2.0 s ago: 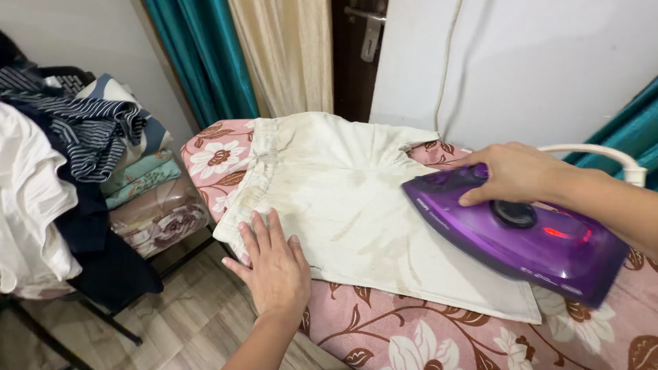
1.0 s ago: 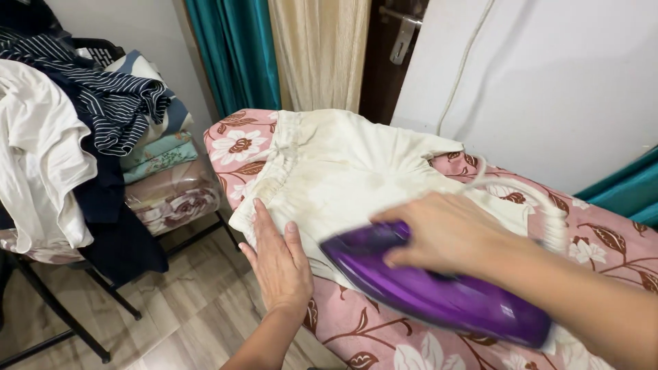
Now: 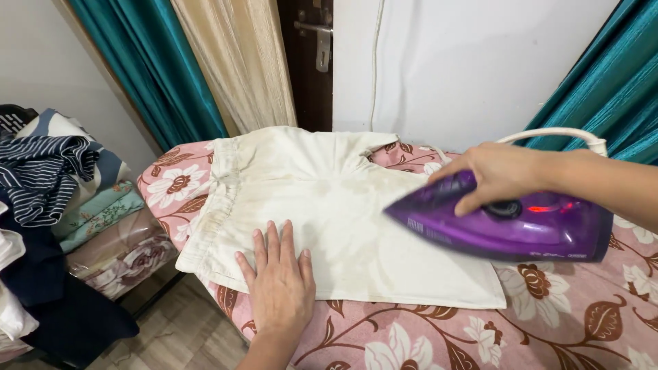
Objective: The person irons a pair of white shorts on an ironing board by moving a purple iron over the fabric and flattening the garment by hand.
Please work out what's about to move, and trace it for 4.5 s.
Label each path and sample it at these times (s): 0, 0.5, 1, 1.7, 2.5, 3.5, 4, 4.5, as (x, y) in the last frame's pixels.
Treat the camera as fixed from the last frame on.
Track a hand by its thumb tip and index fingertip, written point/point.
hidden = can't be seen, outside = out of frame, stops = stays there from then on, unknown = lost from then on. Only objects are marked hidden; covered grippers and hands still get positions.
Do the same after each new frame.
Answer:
purple steam iron: (504, 221) (395, 230) (303, 218) (277, 222) (276, 252) (581, 168) (534, 193) (548, 171)
white shorts: (334, 216) (334, 216) (334, 216) (331, 231) (308, 215) (333, 220) (340, 224) (354, 228)
left hand: (305, 254)/(285, 225) (267, 263)/(240, 235) (234, 266)/(198, 250) (179, 256)/(167, 248) (188, 252)/(176, 240) (318, 255)/(315, 223) (230, 283)/(222, 292) (235, 218)/(222, 232)
right hand: (456, 219)/(423, 183) (355, 219)/(345, 187) (260, 215)/(249, 181) (238, 166)/(247, 169) (233, 203)/(245, 204) (590, 236)/(577, 210) unknown

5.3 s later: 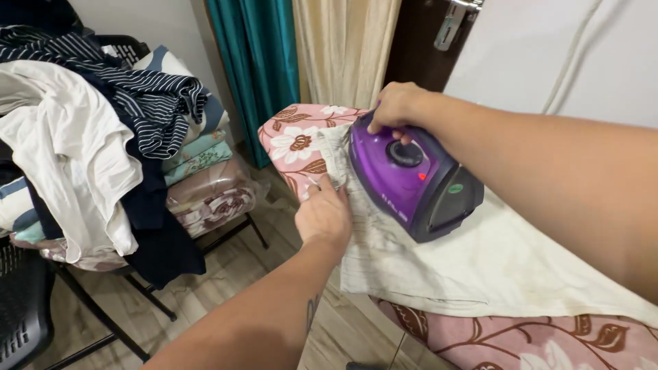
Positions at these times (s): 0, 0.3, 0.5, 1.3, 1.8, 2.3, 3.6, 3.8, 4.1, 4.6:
purple steam iron: (413, 180) (436, 238) (479, 287) (394, 167) (430, 258) (402, 190) (648, 276) (606, 305) (582, 273) (442, 288)
white shorts: (458, 242) (443, 239) (434, 209) (437, 233) (445, 223) (459, 248) (446, 251) (438, 240) (433, 246) (467, 252)
left hand: (344, 188)/(327, 184) (339, 155)/(316, 166) (329, 149)/(318, 159) (329, 144)/(320, 155) (328, 156)/(321, 165) (308, 180)/(312, 180) (321, 213)/(301, 222) (321, 213)/(302, 215) (315, 215)/(298, 219) (309, 200)/(294, 202)
right hand: (373, 136)/(381, 127) (393, 187)/(393, 164) (412, 222)/(410, 185) (360, 119)/(366, 112) (382, 189)/(385, 163) (360, 143)/(359, 140) (606, 248)/(572, 196) (611, 311)/(544, 257) (540, 250)/(512, 201) (422, 290)/(380, 238)

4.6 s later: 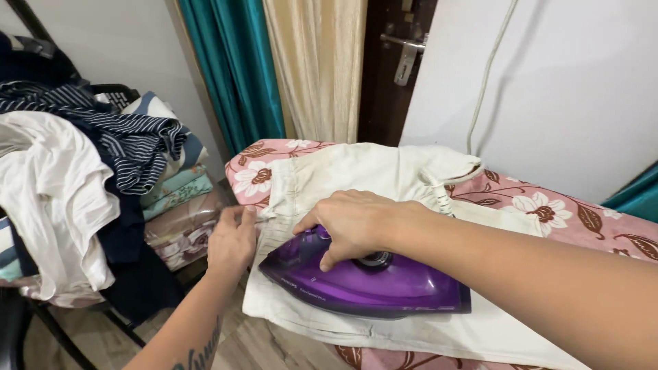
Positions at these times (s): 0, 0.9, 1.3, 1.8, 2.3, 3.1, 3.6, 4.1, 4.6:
purple steam iron: (370, 275) (584, 317) (555, 285) (386, 282) (404, 284) (602, 267) (499, 238) (373, 233) (319, 217)
white shorts: (396, 242) (399, 236) (399, 236) (396, 247) (395, 235) (393, 245) (385, 243) (395, 259) (392, 250)
left hand: (253, 206)/(243, 209) (407, 271)/(393, 229) (260, 263)/(230, 256) (240, 272)/(243, 273) (238, 266)/(241, 268) (250, 262)/(236, 262) (246, 262)/(232, 256) (242, 263)/(226, 255) (242, 268)/(224, 261)
right hand: (333, 273)/(302, 232) (565, 314)/(507, 273) (496, 273)/(454, 230) (344, 276)/(317, 233) (363, 275)/(333, 233) (546, 253)/(510, 210) (445, 225)/(425, 189) (324, 223)/(313, 183) (272, 213)/(261, 177)

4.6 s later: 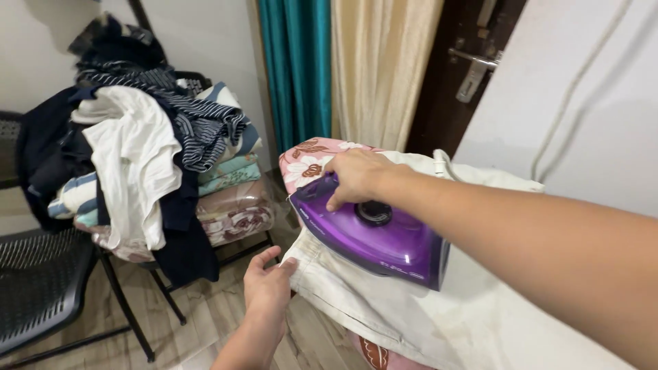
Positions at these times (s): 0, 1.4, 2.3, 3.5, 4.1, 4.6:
purple steam iron: (375, 228) outside (455, 313) (501, 339) outside outside
white shorts: (442, 277) (443, 265) (427, 261) (431, 273) stops
left hand: (292, 260)/(277, 250) (442, 311)/(426, 264) (290, 272)/(289, 271) (323, 270)/(300, 242) (472, 335)/(464, 282) (435, 318)/(429, 269)
right hand: (333, 214)/(328, 180) (645, 366)/(576, 300) (417, 303)/(391, 252) (451, 310)/(424, 256) outside/(622, 344) (598, 320)/(574, 265)

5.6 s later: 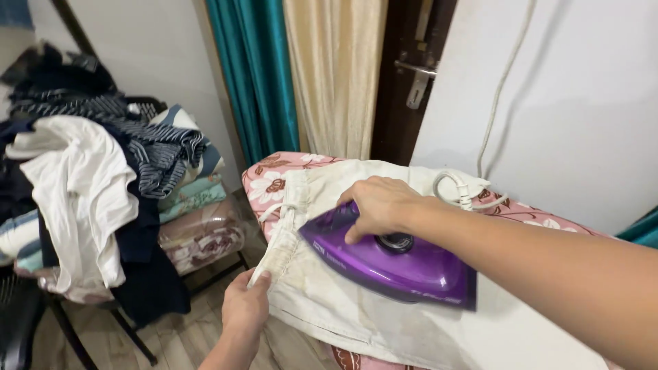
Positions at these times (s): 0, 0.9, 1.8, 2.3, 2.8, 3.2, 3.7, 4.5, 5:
purple steam iron: (396, 257) (401, 249) (542, 323) (451, 317) outside outside outside stops
white shorts: (401, 277) (397, 275) (451, 278) (451, 278) (451, 278) (451, 278) (451, 278) (425, 324) (413, 339)
left hand: (266, 276)/(259, 274) (265, 276)/(265, 273) (274, 252)/(259, 251) (262, 260)/(239, 252) outside/(498, 339) outside/(525, 335) (318, 261)/(288, 234) (302, 249)/(272, 229) (305, 216)/(283, 208)
right hand: (351, 247)/(344, 211) (359, 232)/(359, 196) (513, 332)/(468, 280) (406, 321)/(374, 267) (644, 283)/(630, 234) outside outside (492, 282)/(505, 282) (527, 304)/(554, 317)

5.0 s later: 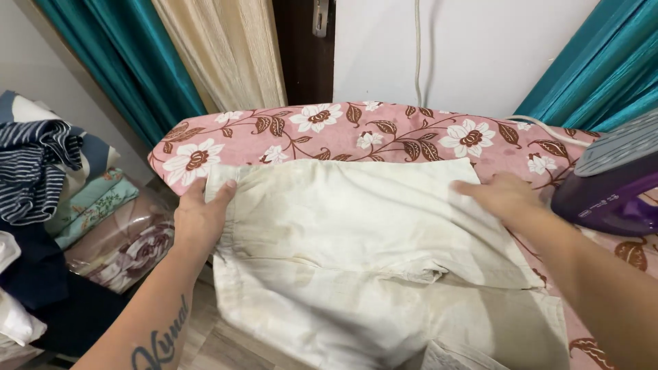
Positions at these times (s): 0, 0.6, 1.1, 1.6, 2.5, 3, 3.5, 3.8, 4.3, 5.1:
purple steam iron: (615, 183) (615, 183) (615, 183) (615, 183) (524, 162) (462, 148) (409, 126) (375, 130) (438, 150) (443, 139)
white shorts: (380, 262) (372, 221) (364, 209) (362, 207) (372, 200) (350, 207) stops
left hand: (234, 183)/(207, 182) (295, 134)/(271, 100) (278, 154)/(250, 133) (269, 126)/(254, 110) (516, 249)/(518, 239) (301, 179)/(282, 149) (293, 182)/(272, 154) (294, 184)/(266, 152) (294, 182)/(264, 149) (262, 160)/(235, 141)
right hand: (468, 191)/(490, 194) (472, 145)/(497, 115) (499, 216)/(507, 205) (483, 131)/(488, 132) unknown

